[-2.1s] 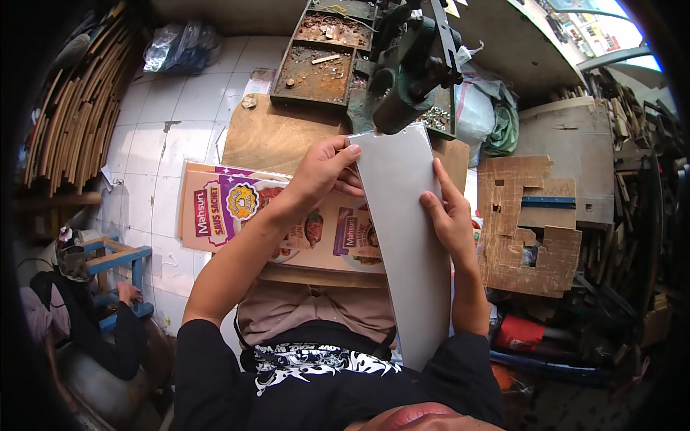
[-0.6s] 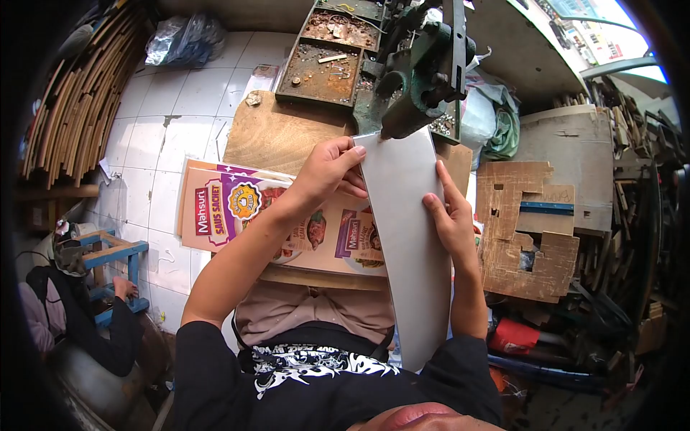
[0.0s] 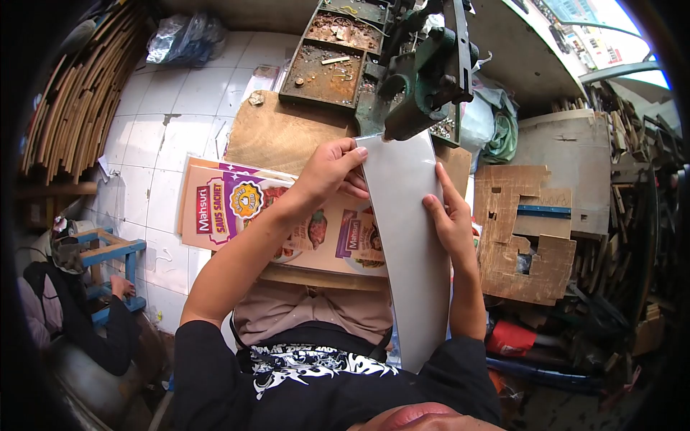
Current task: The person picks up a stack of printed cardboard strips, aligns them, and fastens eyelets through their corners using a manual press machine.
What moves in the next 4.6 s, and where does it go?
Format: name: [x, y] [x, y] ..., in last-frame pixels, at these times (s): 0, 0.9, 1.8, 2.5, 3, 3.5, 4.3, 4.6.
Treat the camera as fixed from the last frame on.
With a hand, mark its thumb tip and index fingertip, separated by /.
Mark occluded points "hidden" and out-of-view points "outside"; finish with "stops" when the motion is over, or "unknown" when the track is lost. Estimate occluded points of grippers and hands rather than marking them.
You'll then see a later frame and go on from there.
printed cardboard strip with grey back: [411, 239] [427, 247] [400, 319] [321, 316] [328, 279] [326, 239] [331, 214] [320, 269]
stack of printed cardboard strips: [334, 228] [334, 228] [334, 228] [334, 228] [334, 228] [334, 228] [338, 170] [324, 229]
left hand: [366, 147]/[370, 160] [345, 128]/[368, 156] [325, 295]/[338, 284] [172, 309]/[177, 303] [177, 289]/[180, 274] [177, 235]/[182, 234] [182, 207]/[183, 209] [177, 268]/[177, 269]
right hand: [426, 196]/[440, 165] [447, 226]/[435, 213] [423, 334]/[375, 309] [466, 333]/[447, 317] [474, 300]/[478, 284] [467, 262]/[469, 251] [475, 242]/[478, 232] [460, 284]/[466, 271]

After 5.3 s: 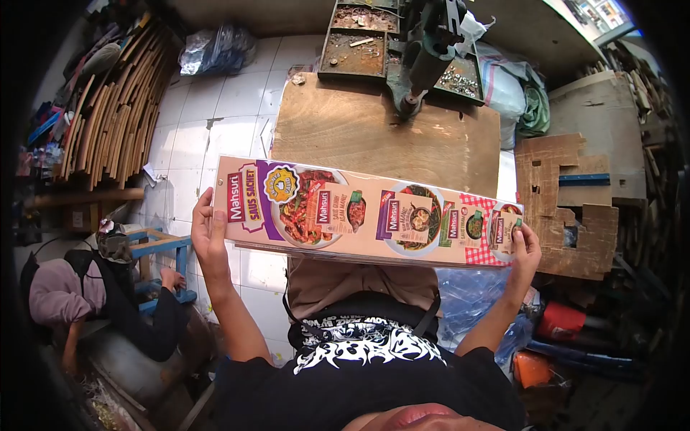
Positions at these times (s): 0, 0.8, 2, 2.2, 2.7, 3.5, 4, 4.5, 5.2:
printed cardboard strip with grey back: [369, 213] [382, 146] stops
stack of printed cardboard strips: [367, 256] [373, 223] stops
left hand: [218, 209]/[221, 204] [245, 189]/[238, 180] [349, 66]/[349, 62] [350, 68]/[351, 64] [348, 72]/[350, 68] [349, 74]/[350, 70] [346, 71]/[347, 66] [350, 72]/[350, 68] [351, 76]/[353, 73]
right hand: [518, 233]/[521, 222] [508, 215]/[513, 207] [442, 81]/[443, 73] [439, 82]/[440, 76] [431, 77]/[439, 76] [432, 78]/[438, 77] [455, 79]/[453, 72] [445, 90]/[446, 78] [430, 104]/[425, 92]

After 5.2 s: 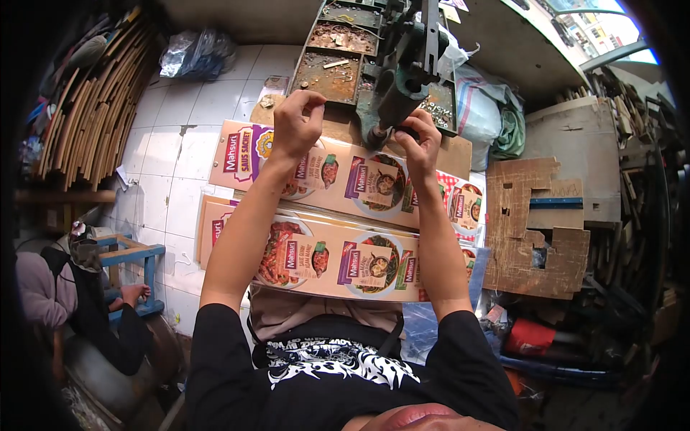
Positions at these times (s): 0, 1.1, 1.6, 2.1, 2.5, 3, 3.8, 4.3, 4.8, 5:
right hand: [399, 137]/[395, 124] [393, 140]/[390, 128] [391, 140]/[391, 131] [385, 131]/[388, 126] [384, 131]/[384, 125] [386, 130]/[384, 121] [387, 129]/[383, 116] [388, 127]/[386, 118] stops

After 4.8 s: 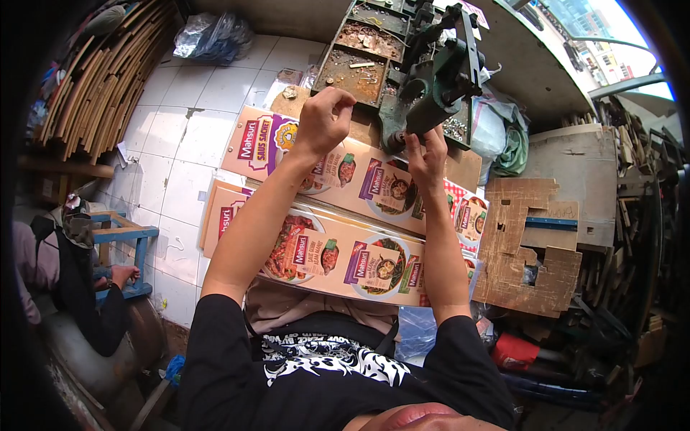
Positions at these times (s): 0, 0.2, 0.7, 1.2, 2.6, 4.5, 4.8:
right hand: [409, 134]/[410, 128] [409, 134]/[410, 129] [408, 136]/[410, 132] [408, 138]/[410, 136] [424, 137]/[408, 133] [415, 136]/[412, 127] [416, 136]/[413, 127]

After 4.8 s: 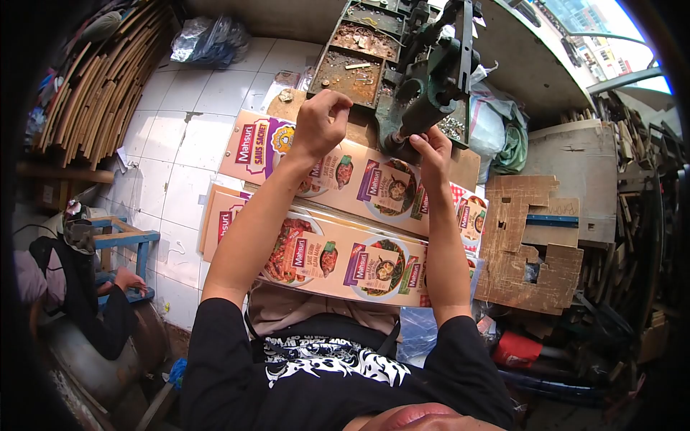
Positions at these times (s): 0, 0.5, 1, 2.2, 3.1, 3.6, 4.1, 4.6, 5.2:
right hand: [413, 136]/[409, 127] [412, 136]/[409, 129] [413, 137]/[409, 127] [400, 138]/[400, 132] [404, 144]/[402, 135] [398, 140]/[400, 130] [398, 138]/[401, 129] stops

